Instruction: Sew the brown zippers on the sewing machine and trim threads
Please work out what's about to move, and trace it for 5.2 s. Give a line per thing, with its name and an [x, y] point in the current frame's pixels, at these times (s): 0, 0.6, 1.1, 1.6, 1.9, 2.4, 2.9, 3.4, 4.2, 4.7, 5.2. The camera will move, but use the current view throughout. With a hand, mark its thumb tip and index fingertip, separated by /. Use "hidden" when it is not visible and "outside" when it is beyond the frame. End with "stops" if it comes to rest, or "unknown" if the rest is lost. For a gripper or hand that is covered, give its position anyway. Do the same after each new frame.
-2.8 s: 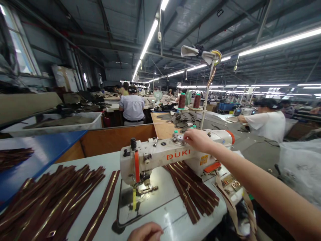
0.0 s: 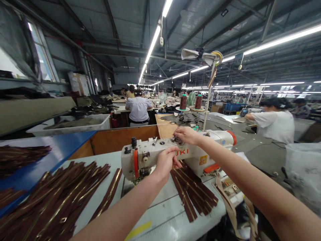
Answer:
thread snips: hidden hidden hidden hidden hidden hidden [241, 169] [251, 167] [189, 139] [192, 148] hidden
beige fabric strap: [231, 206] [231, 206] [231, 206] [231, 206] [231, 206] [231, 206] [231, 206] [231, 206] [218, 195] [213, 205] [225, 217]
left hand: [176, 155]/[180, 151] [175, 155]/[179, 152] [176, 155]/[179, 152] [176, 155]/[178, 152] [176, 156]/[179, 153] [176, 155]/[179, 152] [177, 155]/[179, 152] [176, 156]/[179, 154] [175, 158]/[179, 154] [180, 210]/[187, 218] unknown
right hand: [173, 134]/[172, 138] [182, 129]/[181, 133] [188, 137]/[187, 139] [194, 136]/[192, 139] [205, 118]/[204, 121] unknown

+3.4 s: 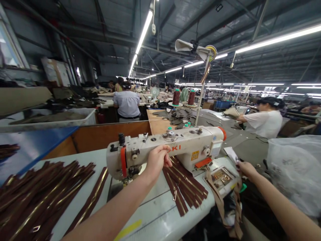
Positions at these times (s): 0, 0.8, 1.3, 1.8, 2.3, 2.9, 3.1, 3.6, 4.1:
brown zipper with gold teeth: [93, 198] [93, 198] [93, 198] [93, 198] outside [92, 232] [99, 225] [114, 203] [113, 202]
thread snips: [239, 161] [181, 135] [185, 145] hidden hidden hidden hidden hidden hidden
beige fabric strap: [222, 199] [208, 190] [203, 200] [213, 206] stops
left hand: [168, 153]/[171, 151] [167, 155]/[171, 151] [171, 208]/[178, 215] unknown
right hand: [235, 156]/[234, 163] [178, 132]/[184, 139] [188, 142]/[189, 154] unknown

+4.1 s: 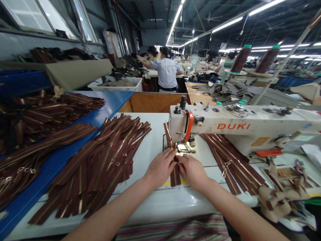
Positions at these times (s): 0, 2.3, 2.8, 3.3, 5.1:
brown zipper with gold teeth: [172, 154] [177, 150] stops

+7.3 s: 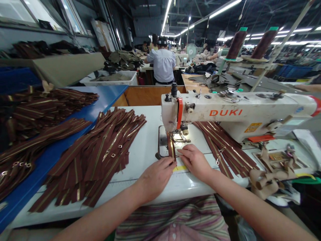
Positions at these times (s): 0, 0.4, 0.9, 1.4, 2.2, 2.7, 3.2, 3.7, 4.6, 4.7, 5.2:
brown zipper with gold teeth: [170, 141] [170, 140] [169, 140] [169, 139] [170, 135] [170, 134] [170, 134] [163, 138] [165, 149] [161, 159] [118, 169]
left hand: [170, 172]/[178, 166] [172, 172]/[178, 167] [172, 173]/[178, 167] [171, 170]/[178, 163] [171, 154]/[174, 147] [168, 146]/[172, 143] [168, 146]/[172, 143] [162, 150]/[165, 152] [169, 157]/[171, 156] [165, 163]/[169, 153] [133, 160]/[148, 153]
right hand: [181, 157]/[175, 154] [175, 155]/[174, 154] [175, 155]/[173, 154] [174, 154]/[173, 153] [174, 146]/[173, 147] [174, 145]/[173, 147] [175, 145]/[174, 147] [176, 145]/[173, 147] [174, 157]/[174, 156] [174, 156]/[175, 159] [165, 151]/[166, 150]

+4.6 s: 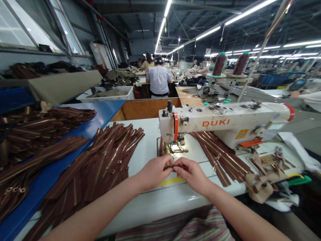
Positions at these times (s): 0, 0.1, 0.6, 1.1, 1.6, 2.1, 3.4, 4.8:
brown zipper with gold teeth: [166, 161] [162, 171] [120, 185] [124, 181] [126, 181] [125, 183] [149, 212] [174, 205]
left hand: [170, 168]/[171, 167] [166, 174]/[169, 164] [135, 174]/[149, 166] [167, 167]/[169, 167] [166, 165]/[169, 166] [165, 164]/[169, 166] [167, 166]/[170, 172] [171, 165]/[174, 162]
right hand: [175, 168]/[174, 167] [174, 167]/[176, 170] [165, 162]/[166, 162] [171, 159]/[170, 157] [175, 161]/[173, 164] [174, 161]/[172, 164] [173, 158]/[173, 160] [175, 168]/[172, 169]

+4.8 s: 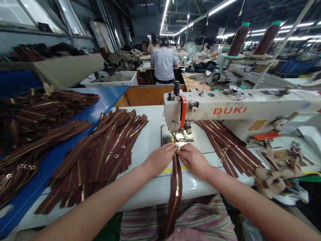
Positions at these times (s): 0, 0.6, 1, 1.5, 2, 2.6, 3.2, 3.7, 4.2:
brown zipper with gold teeth: [176, 191] [176, 187] [178, 182] [178, 181] [179, 182] [176, 182] [181, 182] [182, 179] [183, 182]
left hand: [174, 153]/[177, 150] [172, 153]/[176, 147] [173, 149]/[177, 144] [173, 148]/[177, 146] [174, 148]/[176, 147] [174, 147]/[177, 146] [182, 185]/[187, 178] [184, 181]/[187, 175] [184, 182]/[188, 182]
right hand: [178, 156]/[175, 157] [178, 155]/[177, 157] [178, 151]/[178, 154] [178, 151]/[178, 153] [178, 151]/[178, 154] [178, 149]/[177, 151] [187, 165]/[180, 165] [185, 168]/[178, 166] [185, 174]/[180, 168]

